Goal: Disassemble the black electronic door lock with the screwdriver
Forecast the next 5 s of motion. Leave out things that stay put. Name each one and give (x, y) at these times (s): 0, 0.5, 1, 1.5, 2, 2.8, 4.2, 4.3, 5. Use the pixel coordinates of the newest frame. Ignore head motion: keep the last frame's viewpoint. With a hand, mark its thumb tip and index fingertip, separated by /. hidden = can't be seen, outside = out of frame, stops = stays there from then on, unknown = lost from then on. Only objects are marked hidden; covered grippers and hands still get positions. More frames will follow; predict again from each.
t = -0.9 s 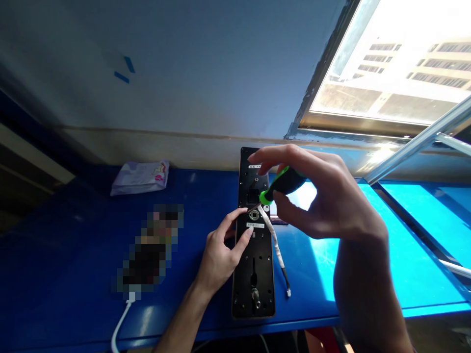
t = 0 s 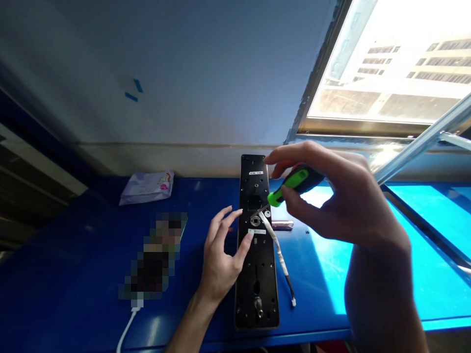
green and black screwdriver: (280, 195) (358, 187) (410, 197) (401, 197) (341, 201) (291, 223) (283, 236) (285, 226) (290, 237)
small black screw: hidden (284, 215) (297, 223) (308, 230) stops
left hand: (246, 232)/(242, 213) (286, 217)/(288, 219) (300, 222)/(305, 231) (302, 216)/(311, 224) (251, 233)/(257, 217) (255, 254)/(264, 238) (258, 254)/(264, 238) stops
right hand: (288, 192)/(264, 171) (360, 181)/(344, 153) (403, 187)/(384, 160) (394, 188)/(375, 163) (339, 202)/(328, 183) (275, 223)/(279, 224) (271, 230)/(247, 215) (256, 226)/(257, 220) (278, 222)/(257, 222)

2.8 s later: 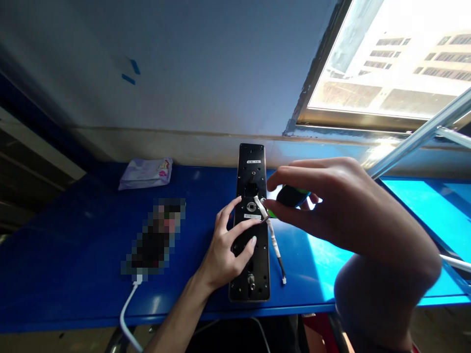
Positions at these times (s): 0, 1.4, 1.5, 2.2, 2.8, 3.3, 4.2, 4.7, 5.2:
green and black screwdriver: (283, 203) (275, 213) (277, 205) (281, 215) (283, 210) (287, 197) (282, 192) (278, 191) (276, 191)
left hand: (250, 237)/(259, 223) (253, 237)/(259, 222) (252, 237)/(259, 222) (254, 237)/(260, 221) (255, 232)/(259, 219) (256, 223)/(260, 211) (255, 218)/(259, 210) stops
right hand: (268, 202)/(272, 204) (263, 207)/(242, 195) (250, 204)/(251, 200) (270, 201)/(251, 202) (276, 203)/(247, 196) (272, 184)/(260, 183) (274, 188)/(261, 175) (268, 189)/(253, 173) (269, 187)/(256, 174)

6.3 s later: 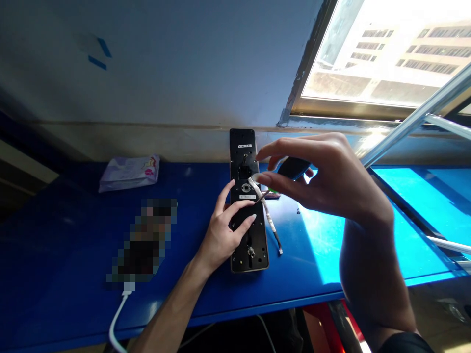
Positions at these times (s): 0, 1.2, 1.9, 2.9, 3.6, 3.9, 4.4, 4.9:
green and black screwdriver: (281, 176) (280, 181) (279, 179) (283, 173) (328, 174) (352, 174) (359, 175) (360, 176)
small black screw: hidden hidden hidden (256, 199) (269, 210) hidden hidden hidden
left hand: (251, 215)/(253, 205) (251, 215)/(254, 204) (250, 215)/(253, 203) (250, 213)/(252, 199) (266, 213)/(270, 212) (282, 205)/(280, 214) (273, 203)/(277, 208) (277, 204)/(285, 211)
right hand: (258, 176)/(257, 170) (268, 171)/(260, 173) (276, 181)/(256, 159) (288, 171)/(267, 150) (326, 171)/(310, 148) (348, 169)/(336, 149) (355, 170)/(344, 148) (357, 172)/(343, 149)

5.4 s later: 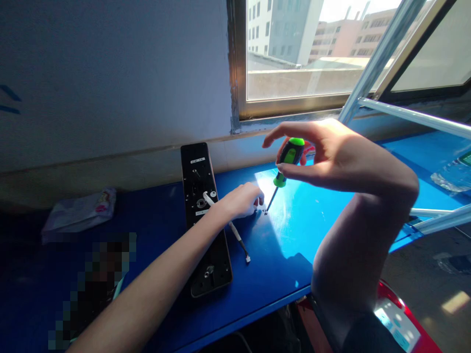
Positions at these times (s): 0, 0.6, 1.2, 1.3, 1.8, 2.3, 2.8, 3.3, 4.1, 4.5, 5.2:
green and black screwdriver: (283, 176) (248, 190) (160, 228) (156, 232) (136, 241) (136, 244) (135, 245) (146, 264) (147, 258) (170, 252) (169, 245)
left hand: (253, 209)/(261, 210) (208, 211)/(214, 203) (193, 256)/(196, 241) (193, 256)/(197, 243) (193, 257)/(195, 246) (193, 257)/(194, 247) (193, 258)/(194, 246) (202, 259)/(197, 232) stops
right hand: (278, 171)/(266, 151) (249, 189)/(232, 172) (160, 230)/(139, 214) (154, 235)/(138, 216) (125, 253)/(129, 225) (130, 253)/(128, 231) (134, 250)/(126, 234) (92, 265)/(161, 261) (111, 269)/(105, 255) (152, 252)/(123, 242) (150, 254)/(130, 232)

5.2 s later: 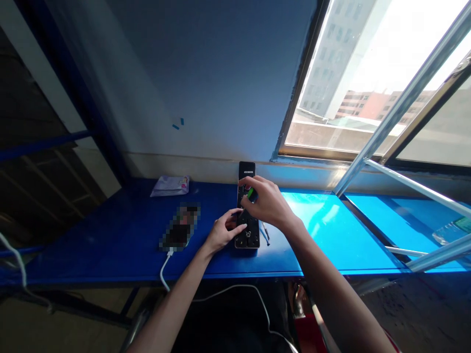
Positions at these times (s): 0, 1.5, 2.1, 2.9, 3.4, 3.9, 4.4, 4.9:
right hand: (242, 198)/(236, 187) (241, 195)/(237, 192) (238, 192)/(239, 197) (244, 199)/(232, 186) (241, 198)/(233, 189) (243, 201)/(231, 187) (244, 199)/(235, 184) (243, 197)/(234, 191)

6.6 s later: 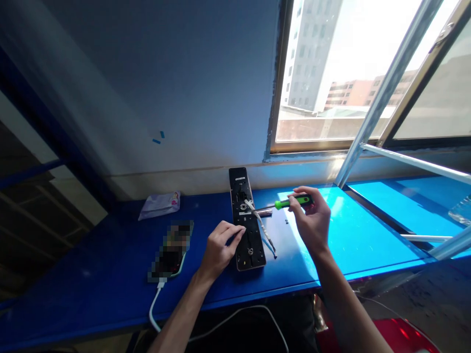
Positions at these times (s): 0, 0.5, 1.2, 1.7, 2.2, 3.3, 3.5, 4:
green and black screwdriver: (283, 204) (317, 213) (316, 214) (312, 213) (248, 235) (241, 243) (240, 244) (245, 247)
small black screw: (245, 228) (266, 224) (287, 219) hidden hidden hidden hidden hidden
left hand: (243, 230)/(246, 230) (279, 217)/(278, 223) (282, 217)/(286, 221) (242, 221)/(244, 216) (244, 268)/(242, 249) (243, 268)/(243, 256) (243, 267)/(243, 256) (244, 264)/(243, 246)
right hand: (291, 196)/(294, 193) (320, 215)/(325, 209) (320, 215)/(323, 211) (314, 214)/(332, 207) (246, 234)/(244, 217) (239, 243)/(235, 228) (237, 245)/(232, 232) (228, 240)/(244, 248)

